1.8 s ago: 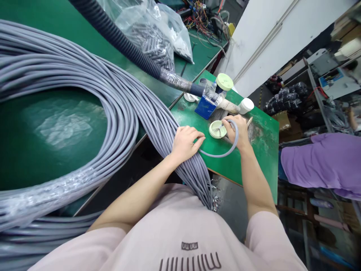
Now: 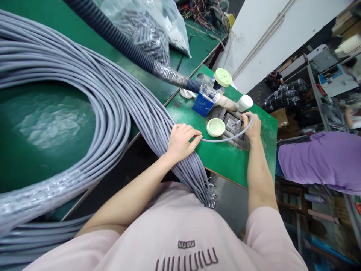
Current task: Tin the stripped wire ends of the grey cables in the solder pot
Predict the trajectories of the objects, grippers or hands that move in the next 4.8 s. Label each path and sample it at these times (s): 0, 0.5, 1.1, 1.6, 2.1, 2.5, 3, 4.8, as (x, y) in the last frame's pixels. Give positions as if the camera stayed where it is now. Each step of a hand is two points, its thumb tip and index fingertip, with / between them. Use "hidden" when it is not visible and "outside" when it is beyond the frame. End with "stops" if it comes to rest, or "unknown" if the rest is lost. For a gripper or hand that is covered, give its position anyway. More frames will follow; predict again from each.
bundle of grey cables: (133, 94) (133, 94) (133, 94) (133, 94) (133, 94) (133, 94) (133, 94) (137, 109)
grey cable with stripped ends: (247, 128) (247, 180) (224, 196) (221, 197) (219, 194) (219, 194) (219, 194) hidden
left hand: (201, 136)/(201, 137) (219, 160)/(219, 163) (225, 169)/(222, 180) (222, 168)/(219, 180) (221, 165)/(223, 173) (220, 164)/(224, 171) (220, 165)/(224, 170) (216, 205)/(219, 190)
right hand: (244, 115)/(241, 117) (236, 169)/(235, 161) (219, 193)/(221, 190) (218, 193)/(218, 189) (217, 193)/(217, 189) (216, 193)/(217, 188) (216, 192)/(216, 186) (205, 224)/(203, 219)

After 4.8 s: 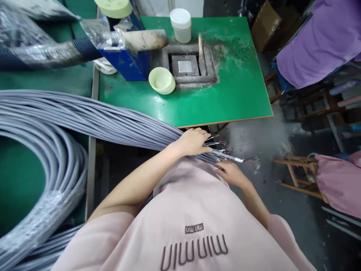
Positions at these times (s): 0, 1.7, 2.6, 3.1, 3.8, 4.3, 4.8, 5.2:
bundle of grey cables: (90, 119) (106, 122) (123, 114) (103, 108) (104, 110) (93, 110) (98, 114) (98, 114)
grey cable with stripped ends: hidden hidden (199, 144) (199, 144) (199, 144) (199, 144) (201, 142) (208, 146)
grey cable with stripped ends: hidden hidden hidden hidden (190, 139) (190, 139) (170, 140) (213, 151)
left hand: (211, 150)/(212, 138) (215, 162)/(230, 134) (220, 120)/(222, 120) (226, 98)/(222, 98) (220, 111)/(219, 94) (221, 112)/(221, 94) (196, 151)/(194, 146) (210, 152)/(215, 155)
right hand: (216, 169)/(214, 167) (219, 152)/(233, 117) (223, 102)/(226, 104) (231, 73)/(229, 72) (237, 103)/(237, 114) (211, 145)/(216, 151) (212, 138)/(211, 139) (223, 143)/(222, 144)

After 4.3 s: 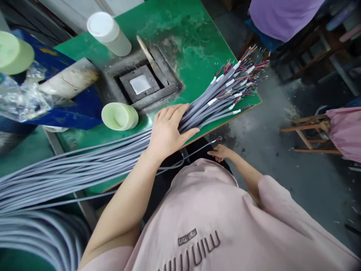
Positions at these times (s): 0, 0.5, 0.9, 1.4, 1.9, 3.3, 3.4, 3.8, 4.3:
bundle of grey cables: (73, 169) (82, 165) stops
grey cable with stripped ends: (197, 151) (198, 147) (205, 152) (209, 165) (196, 185) (185, 190) (185, 190) (187, 188) (189, 188)
grey cable with stripped ends: (178, 166) (163, 166) (205, 173) (185, 112) (182, 114) stops
left hand: (197, 127)/(189, 105) (193, 165)/(190, 159) (202, 174)/(210, 172) (185, 124)/(187, 113) (198, 149)/(197, 152) (180, 154)/(182, 163) (181, 154)/(182, 164) (183, 154)/(186, 161) (178, 148)/(189, 155)
right hand: (207, 151)/(214, 155) (207, 139)/(207, 140) (220, 142)/(219, 144) (218, 148)/(216, 149) (197, 165)/(197, 169) (189, 170)/(190, 174) stops

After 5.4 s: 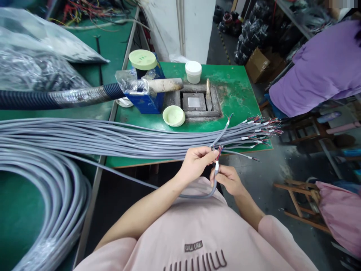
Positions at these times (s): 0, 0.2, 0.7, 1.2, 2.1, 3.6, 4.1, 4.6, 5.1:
grey cable with stripped ends: (214, 187) (213, 188) (211, 189) (209, 180) (201, 169) (194, 166) (204, 150) (211, 138) (211, 130)
left hand: (219, 151)/(216, 162) (218, 152)/(214, 162) (215, 153)/(211, 165) (210, 150)/(212, 156) (205, 149)/(208, 150) (195, 144)/(197, 148) (186, 147)/(187, 142) (181, 144)/(184, 140) (182, 144)/(184, 141)
right hand: (215, 176)/(210, 180) (215, 177)/(210, 182) (214, 179)/(209, 181) (210, 160)/(214, 160) (213, 150)/(212, 151) (201, 143)/(201, 145) (184, 115)/(193, 120) (176, 114)/(180, 114) (178, 108)/(183, 108)

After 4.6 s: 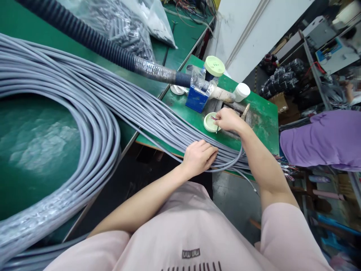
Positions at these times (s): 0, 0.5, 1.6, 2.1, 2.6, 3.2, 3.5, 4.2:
grey cable with stripped ends: (237, 159) (243, 153) (250, 143) (289, 185) (236, 208) (246, 191) (243, 203) (231, 194)
grey cable with stripped ends: (247, 158) (247, 158) (247, 158) (247, 158) (242, 159) (247, 186) (244, 202) (238, 197)
left hand: (217, 154)/(217, 151) (216, 154)/(217, 151) (215, 154)/(217, 152) (215, 155)/(216, 152) (235, 170)/(238, 164) (230, 195)/(239, 193) (246, 188)/(248, 182) (254, 174)/(242, 175)
right hand: (215, 123)/(218, 125) (221, 120)/(225, 122) (236, 118)/(243, 119) (333, 165)/(314, 161) (257, 194)/(251, 191) (262, 180)/(270, 172) (257, 193)/(252, 182) (241, 183)/(238, 177)

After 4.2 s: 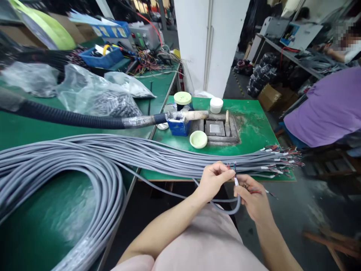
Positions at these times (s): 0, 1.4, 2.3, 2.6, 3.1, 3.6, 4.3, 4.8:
grey cable with stripped ends: (228, 201) (223, 198) (221, 201) (221, 201) (223, 201) (224, 202) (231, 214) (232, 210)
grey cable with stripped ends: (239, 202) (235, 204) (233, 206) (233, 207) (235, 207) (235, 207) (237, 194) (237, 194)
left hand: (236, 172)/(229, 178) (227, 171)/(223, 178) (226, 173)/(223, 175) (227, 173)/(223, 176) (227, 174)/(224, 175) (228, 173)/(223, 173) (223, 181)/(226, 178) (227, 176)/(229, 170)
right hand: (234, 186)/(232, 181) (230, 185)/(227, 186) (228, 187)/(225, 187) (227, 187)/(225, 189) (229, 188)/(226, 188) (231, 187)/(227, 188) (257, 212)/(260, 207) (242, 193)/(238, 190)

